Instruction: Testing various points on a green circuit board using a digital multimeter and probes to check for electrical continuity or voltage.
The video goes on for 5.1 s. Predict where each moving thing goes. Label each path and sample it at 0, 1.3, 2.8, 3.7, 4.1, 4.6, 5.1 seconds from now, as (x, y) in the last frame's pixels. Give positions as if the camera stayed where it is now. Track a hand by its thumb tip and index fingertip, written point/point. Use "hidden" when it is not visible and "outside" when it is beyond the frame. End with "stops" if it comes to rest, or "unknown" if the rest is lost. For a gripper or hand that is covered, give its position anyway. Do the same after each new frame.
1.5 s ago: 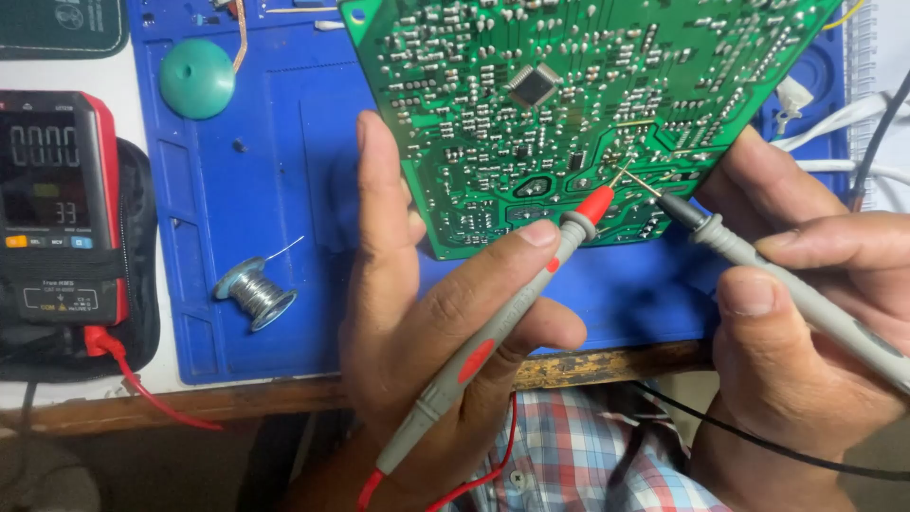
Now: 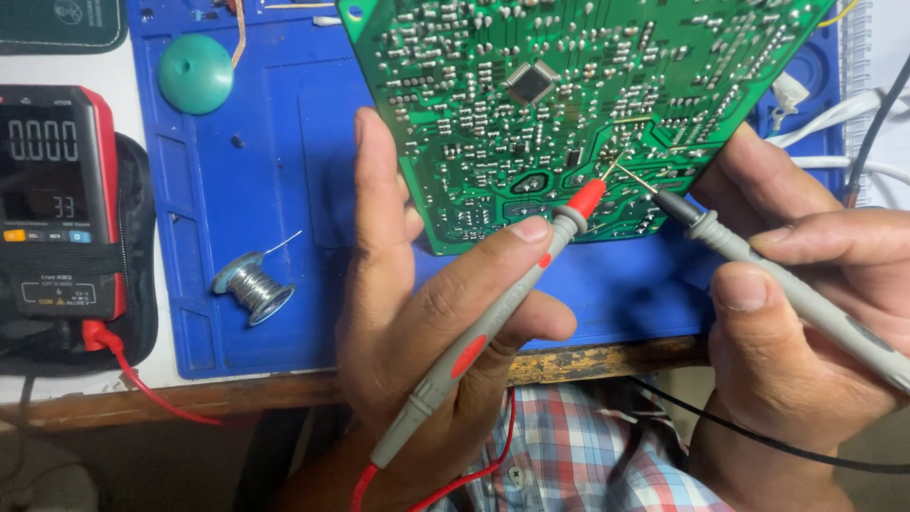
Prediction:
red-tipped grey multimeter probe: (482, 334) (484, 335) (461, 339) (453, 337) (453, 336) (465, 337) (480, 334)
left hand: (530, 300)/(542, 262) (535, 300)/(544, 261) (517, 302)/(528, 261) (514, 321)/(521, 248) (511, 314)/(524, 254) (528, 309)/(529, 250) (540, 307)/(538, 254)

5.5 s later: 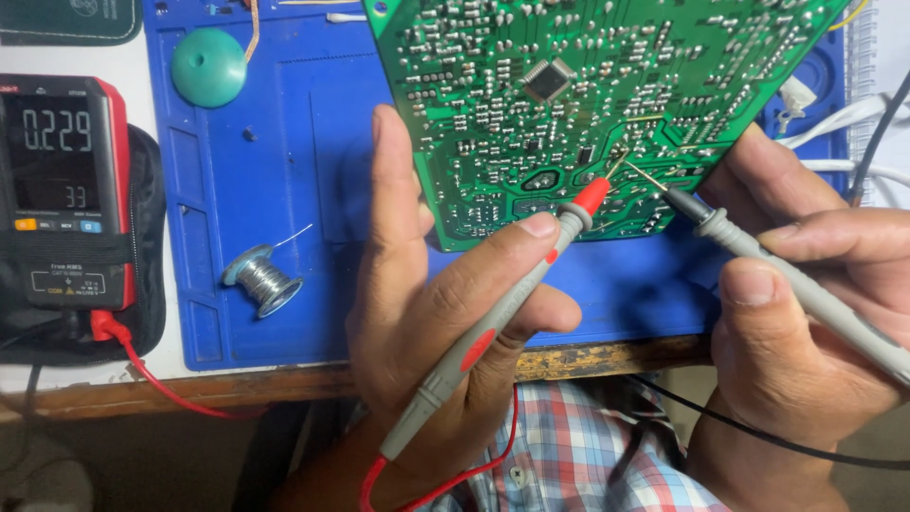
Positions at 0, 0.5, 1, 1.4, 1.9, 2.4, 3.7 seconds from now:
red-tipped grey multimeter probe: (491, 329) (491, 327) (491, 326) (496, 326) (495, 325) (495, 326) (512, 324)
left hand: (541, 293)/(550, 255) (539, 281)/(552, 253) (543, 285)/(551, 250) (551, 281)/(560, 257) (529, 275)/(562, 255) (528, 281)/(563, 258) (585, 299)/(574, 244)

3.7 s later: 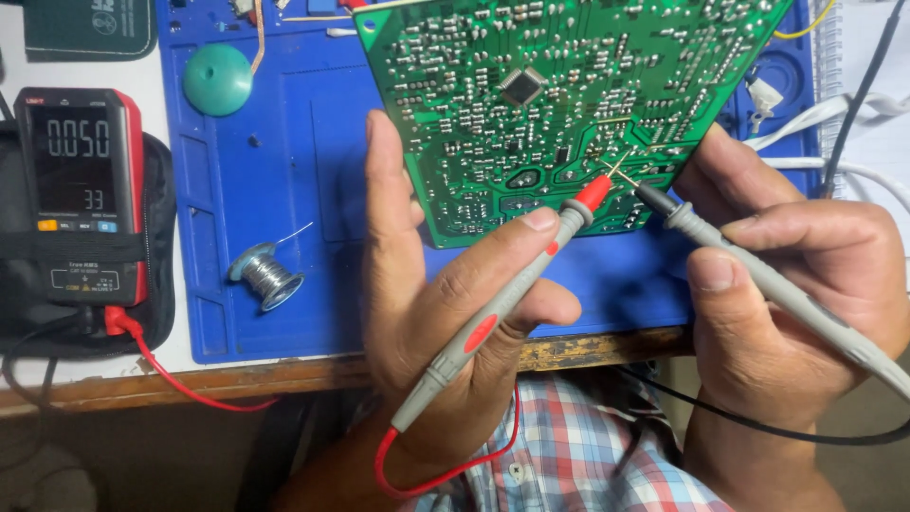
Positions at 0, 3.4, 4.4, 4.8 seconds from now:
green circuit board: (557, 108) (527, 114) (560, 112) (564, 115)
red-tipped grey multimeter probe: (495, 313) (549, 277) (476, 299) (483, 302)
left hand: (560, 288)/(552, 239) (545, 234)/(484, 212) (547, 287)/(538, 218) (540, 283)/(542, 227)

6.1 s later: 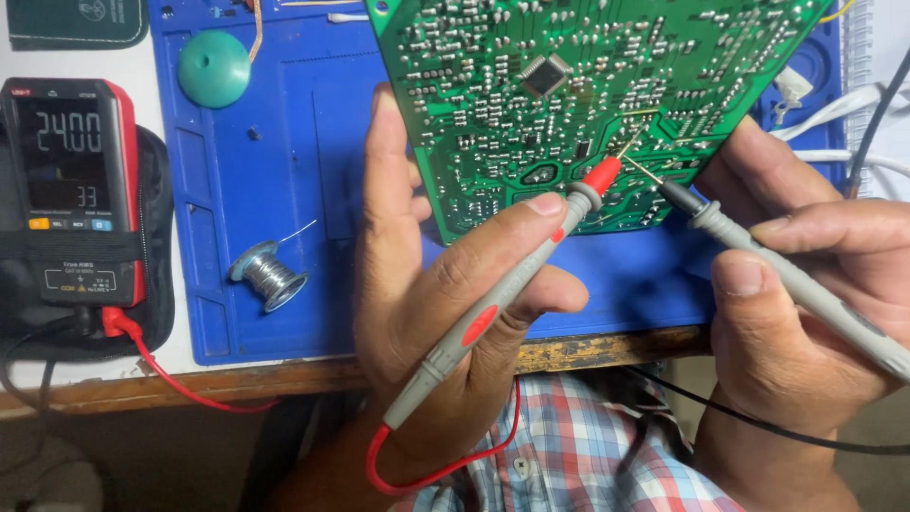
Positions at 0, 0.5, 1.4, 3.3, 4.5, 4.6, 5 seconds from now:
green circuit board: (579, 100) (579, 101) (579, 103) (511, 124) (577, 109) stops
red-tipped grey multimeter probe: (495, 303) (494, 305) (489, 304) (543, 273) (492, 303) stops
left hand: (551, 276)/(559, 231) (546, 269)/(562, 232) (551, 285)/(555, 235) (519, 228)/(476, 178) (560, 284)/(555, 229) stops

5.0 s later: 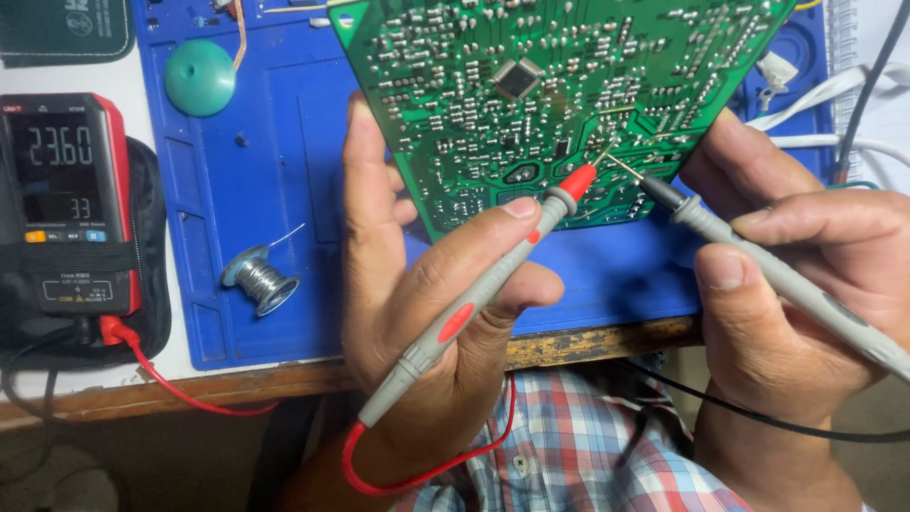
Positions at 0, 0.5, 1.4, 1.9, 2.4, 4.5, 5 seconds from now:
green circuit board: (553, 102) (551, 102) (551, 103) (551, 102) (554, 103) (477, 136) (498, 123)
red-tipped grey multimeter probe: (471, 302) (471, 302) (470, 302) (470, 302) (472, 301) (531, 270) (556, 272)
black-tipped grey multimeter probe: (776, 274) (776, 274) (774, 274) (775, 274) (753, 292) hidden hidden
left hand: (542, 280)/(535, 224) (543, 282)/(532, 221) (544, 278)/(531, 222) (542, 284)/(534, 227) (542, 283)/(534, 221) (550, 210)/(487, 184) (569, 202)/(517, 173)
right hand: (717, 251)/(762, 220) (715, 253)/(760, 222) (715, 254)/(759, 220) (715, 254)/(759, 221) (705, 267)/(736, 236) unknown

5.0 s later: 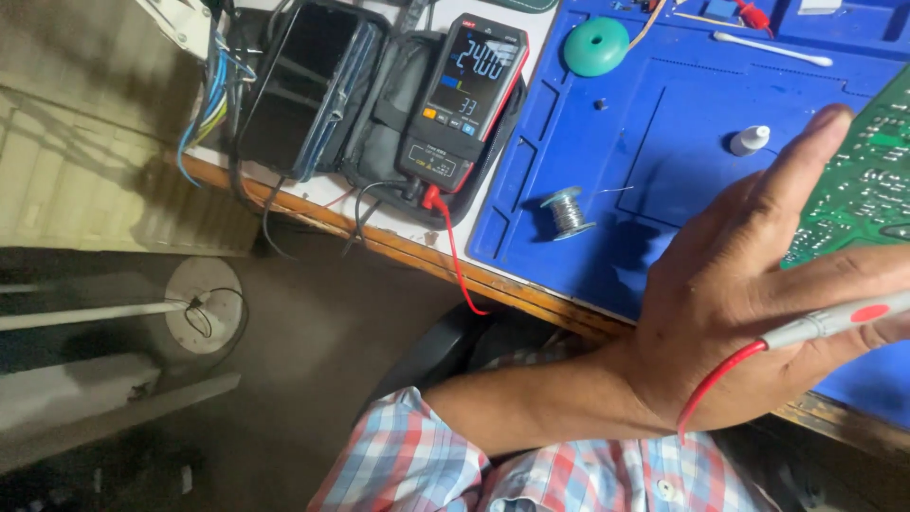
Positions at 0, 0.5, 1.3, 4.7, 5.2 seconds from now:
green circuit board: (864, 178) outside outside outside outside
red-tipped grey multimeter probe: (847, 317) (814, 313) (799, 317) (871, 329) (803, 321)
left hand: (881, 268)/(885, 222) (898, 332)/(903, 269) (895, 332)/(890, 277) (882, 308)/(883, 249) (893, 338)/(887, 281)

